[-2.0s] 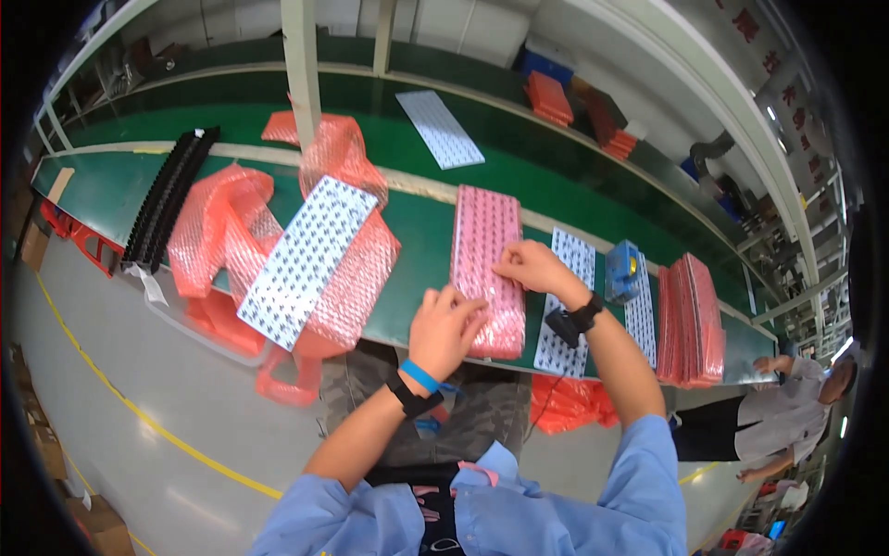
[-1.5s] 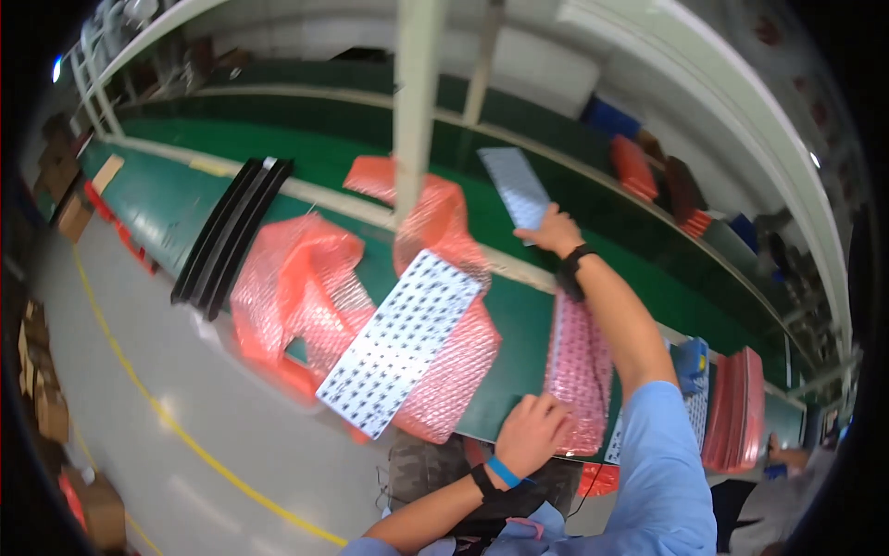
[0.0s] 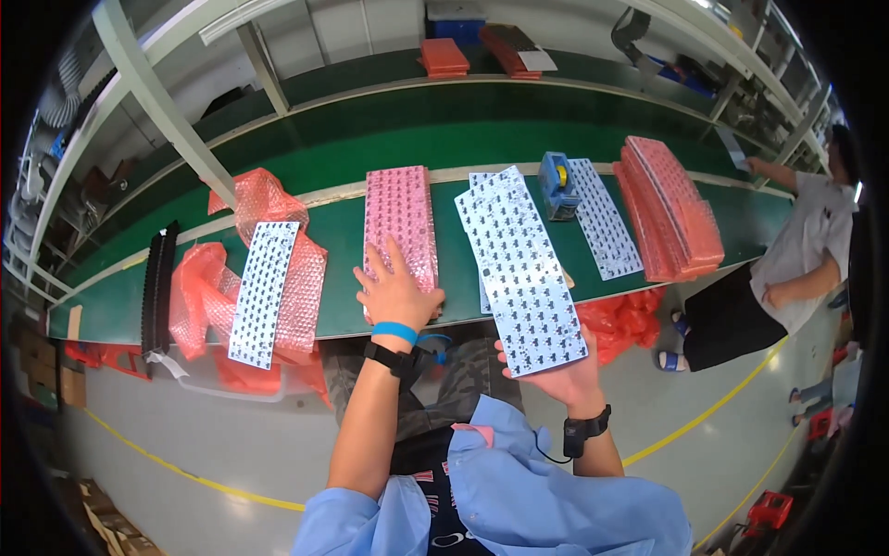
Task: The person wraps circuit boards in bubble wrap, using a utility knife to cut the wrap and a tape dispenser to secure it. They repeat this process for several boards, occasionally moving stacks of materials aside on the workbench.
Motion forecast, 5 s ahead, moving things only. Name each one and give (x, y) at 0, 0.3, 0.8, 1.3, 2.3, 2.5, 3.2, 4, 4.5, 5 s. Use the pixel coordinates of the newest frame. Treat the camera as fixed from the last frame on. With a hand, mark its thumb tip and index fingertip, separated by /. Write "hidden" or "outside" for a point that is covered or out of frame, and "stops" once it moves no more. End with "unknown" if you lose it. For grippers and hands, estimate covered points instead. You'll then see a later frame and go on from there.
pink bubble-wrapped bundle of boards: (400, 239) (395, 233) (315, 247) (346, 289) (754, 241) (744, 181) (670, 195) stops
white circuit board: (521, 271) (515, 282) (414, 273) (406, 273) (390, 276) (390, 276) (390, 276) (389, 276) (462, 246) (693, 193)
white circuit board: (263, 293) (263, 293) (263, 293) (263, 293) (263, 293) (263, 293) (263, 293) (271, 301) (306, 287) (436, 273)
left hand: (434, 293)/(385, 237) (420, 282)/(371, 229) (291, 286)/(317, 270) (322, 383)/(347, 329) (549, 398)/(545, 321) (527, 406)/(533, 355) (500, 391)/(509, 368) (225, 346)/(236, 344) (272, 357)/(277, 343) (393, 341)/(396, 327)
right hand: (585, 314)/(520, 311) (571, 326)/(504, 322) (454, 304)/(405, 309) (442, 314)/(404, 341) (755, 303)/(750, 259) (752, 208)/(749, 190) (691, 216)/(703, 191) (438, 329)/(426, 346) (523, 333)/(503, 341) (701, 258)/(684, 258)

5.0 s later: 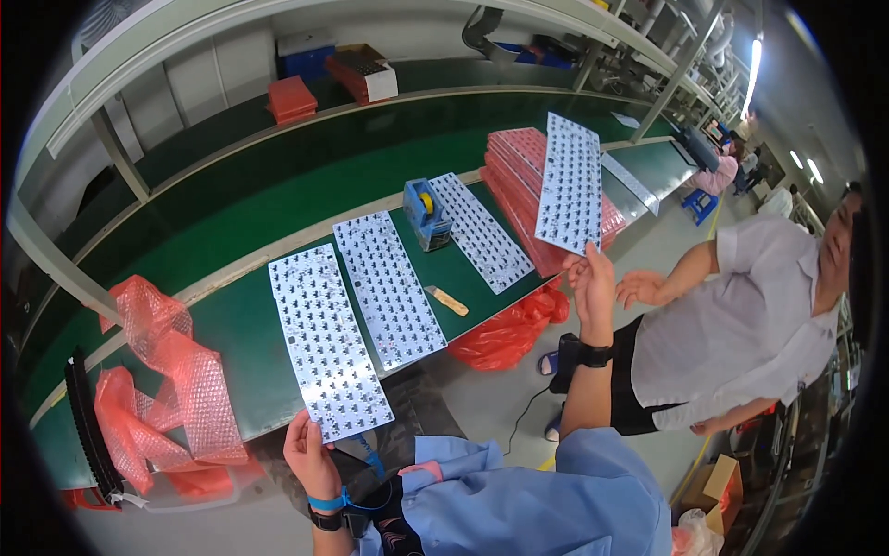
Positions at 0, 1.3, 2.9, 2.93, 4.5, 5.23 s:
white circuit board: (326, 343) (318, 341) (305, 365) stops
long pink bubble wrap strip: (164, 389) (152, 423) outside outside (162, 513) (216, 525)
left hand: (311, 424)/(308, 408) (171, 488)/(141, 450) unknown
right hand: (593, 243)/(575, 247) (377, 390)/(371, 402) (322, 546)/(289, 525) (306, 545)/(271, 521) (245, 516)/(222, 510) (170, 410)/(158, 402)

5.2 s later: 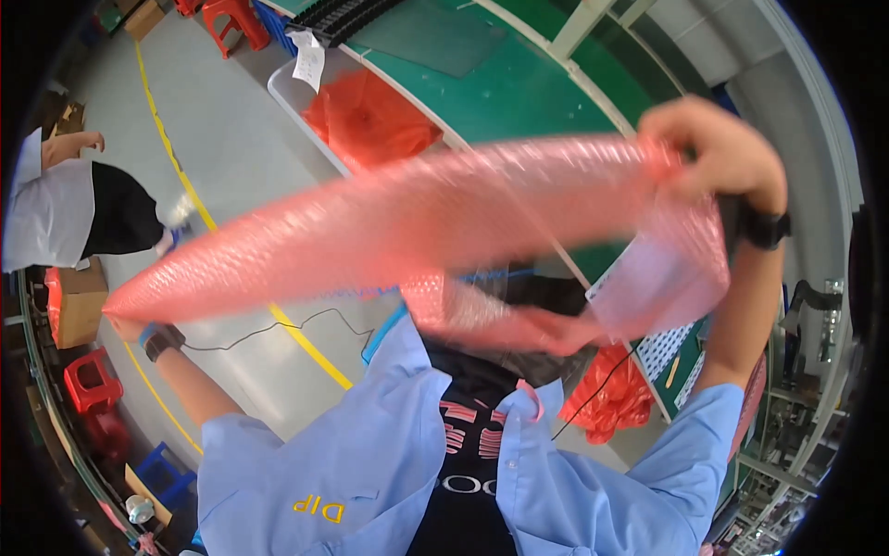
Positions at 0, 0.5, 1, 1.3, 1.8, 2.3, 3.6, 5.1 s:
white circuit board: (632, 278) (632, 278) (632, 278) (632, 278) (632, 278) (632, 278) (632, 278) (668, 259)
long pink bubble wrap strip: (444, 215) (404, 239) (414, 198) (259, 198) (342, 202) (436, 172) (617, 233) (565, 253)
left hand: (108, 310)/(110, 303) (117, 347)/(119, 343) (178, 248)/(166, 197) (115, 218)/(110, 196) (107, 372)/(107, 377) (192, 276)/(183, 218) (210, 182)/(215, 184) (522, 297)/(531, 275)

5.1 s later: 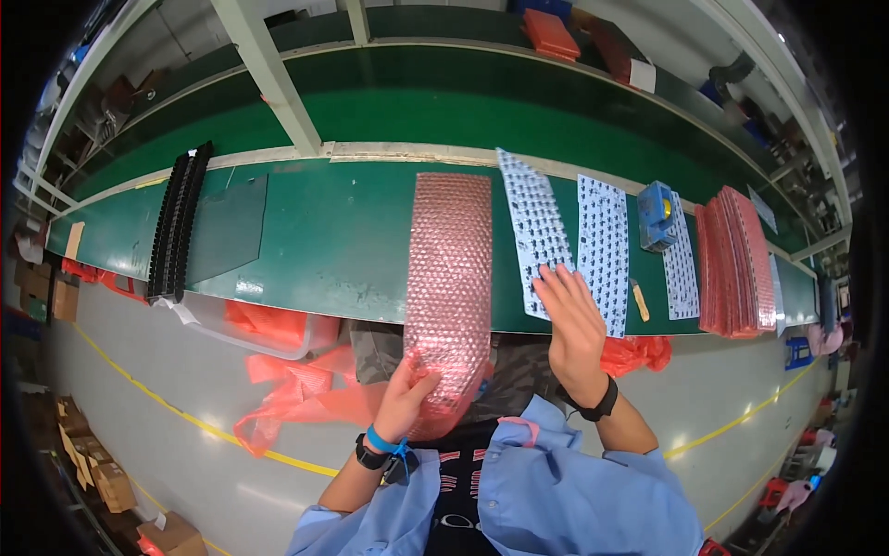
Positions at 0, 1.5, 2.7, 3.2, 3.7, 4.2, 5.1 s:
white circuit board: (538, 236) (476, 259) (478, 258) (476, 259) (474, 263) (477, 256) (556, 100)
long pink bubble wrap strip: (449, 306) (456, 384) (461, 379) (460, 381) (460, 384) (459, 385) (464, 283)
left hand: (435, 374)/(435, 346) (449, 356)/(460, 340) (452, 350)/(462, 335) (449, 350)/(461, 336) (445, 356)/(457, 343) (446, 356)/(458, 344) (433, 364)/(434, 350)
right hand: (553, 318)/(529, 290) (485, 358)/(468, 307) (515, 173)/(512, 168) (516, 169)/(518, 168) (517, 173)/(519, 176) (512, 158)/(511, 169) (613, 34)/(600, 21)

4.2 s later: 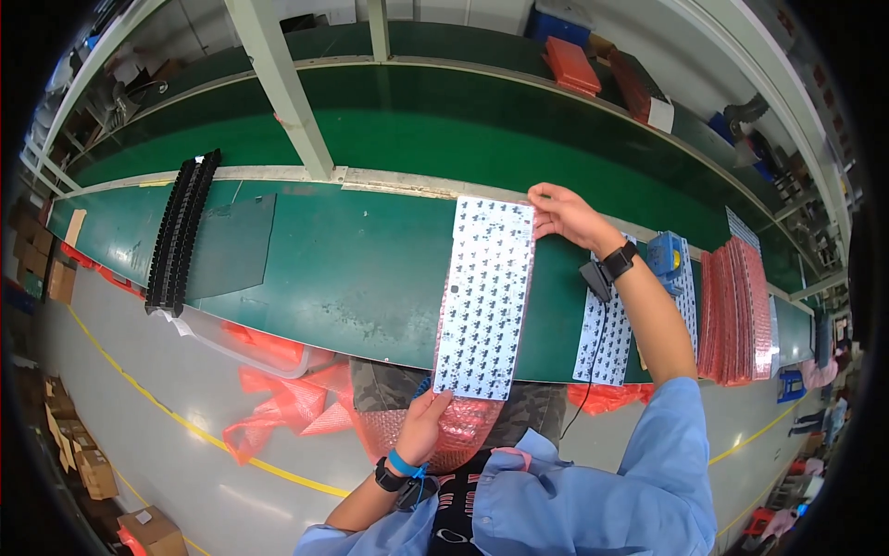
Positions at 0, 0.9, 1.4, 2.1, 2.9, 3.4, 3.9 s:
white circuit board: (485, 297) (579, 145) (565, 170) (496, 301) (499, 269) stops
long pink bubble wrap strip: (458, 424) (474, 335) (490, 336) (477, 409) (480, 399) (476, 398) (477, 386)
left hand: (447, 394)/(459, 382) (434, 403)/(436, 389) (440, 409)/(455, 392) (446, 425)/(465, 408) (453, 460)/(467, 448) (454, 466)/(467, 458) (431, 414)/(427, 392)
right hand: (529, 201)/(526, 212) (651, 89)/(636, 70) (625, 201)/(624, 183) (516, 391)/(502, 367) (498, 352)/(481, 325) (584, 388)/(590, 349) (580, 375)/(587, 346)

